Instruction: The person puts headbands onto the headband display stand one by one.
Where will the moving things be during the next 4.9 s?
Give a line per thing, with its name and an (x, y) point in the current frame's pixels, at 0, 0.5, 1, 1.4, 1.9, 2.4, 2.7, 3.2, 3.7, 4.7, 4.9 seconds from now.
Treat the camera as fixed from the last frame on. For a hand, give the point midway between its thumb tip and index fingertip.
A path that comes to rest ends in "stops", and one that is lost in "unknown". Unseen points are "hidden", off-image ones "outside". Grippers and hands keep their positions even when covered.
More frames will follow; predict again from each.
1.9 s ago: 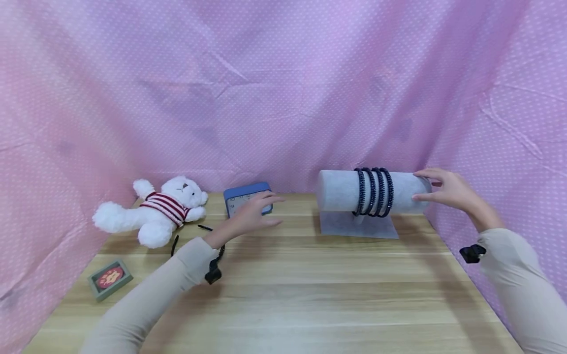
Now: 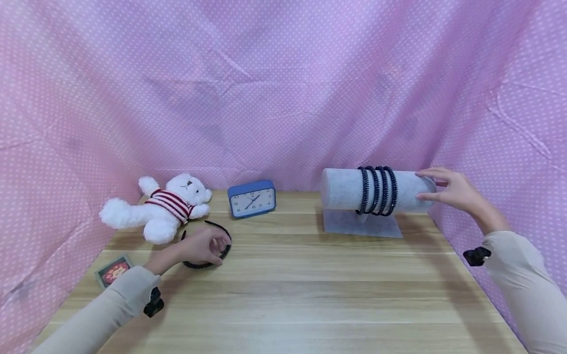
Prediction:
black beaded headband: (211, 250) (220, 245) (224, 244) (231, 241) (236, 232) (241, 219) (246, 215) (256, 210) (260, 210) (274, 204) (278, 202)
left hand: (222, 257) (224, 257) (225, 257) (232, 247) (238, 232) (240, 214) (246, 209) (254, 203) (258, 202) (271, 198) (276, 196)

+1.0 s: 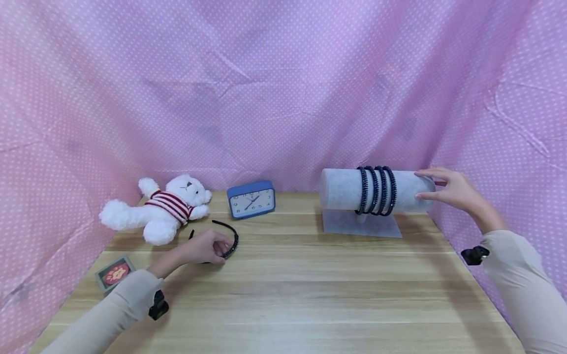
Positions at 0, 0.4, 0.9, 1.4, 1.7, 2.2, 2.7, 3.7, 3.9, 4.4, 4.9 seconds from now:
black beaded headband: (221, 245) (229, 241) (233, 233) (238, 220) (243, 216) (252, 211) (256, 211) (270, 205) (275, 203) (286, 196) (301, 191)
left hand: (225, 257) (231, 248) (237, 232) (239, 215) (245, 210) (253, 204) (257, 203) (270, 198) (275, 197) (287, 188) (303, 182)

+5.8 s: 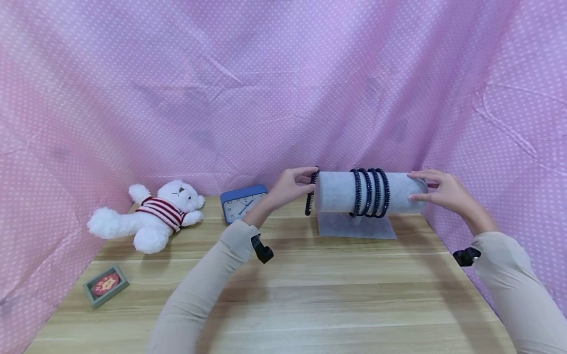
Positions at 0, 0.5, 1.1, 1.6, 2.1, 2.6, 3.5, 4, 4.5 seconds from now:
black beaded headband: (311, 191) (315, 191) (316, 192) (320, 190) (323, 190) (326, 190) (331, 192) (337, 193) (344, 192)
left hand: (315, 178) (320, 179) (321, 180) (322, 181) (323, 184) (327, 188) (333, 187) (340, 186) (347, 186)

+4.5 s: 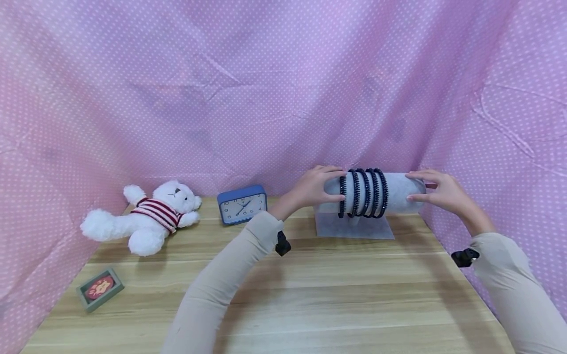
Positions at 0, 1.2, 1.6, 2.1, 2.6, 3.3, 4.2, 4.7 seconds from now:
left hand: (346, 186) (350, 186) (350, 185) (329, 183) (271, 183) (229, 201) (218, 214) (217, 214)
right hand: (409, 188) (409, 189) (409, 188) (409, 188) (409, 183) (323, 180) (273, 212) (275, 211)

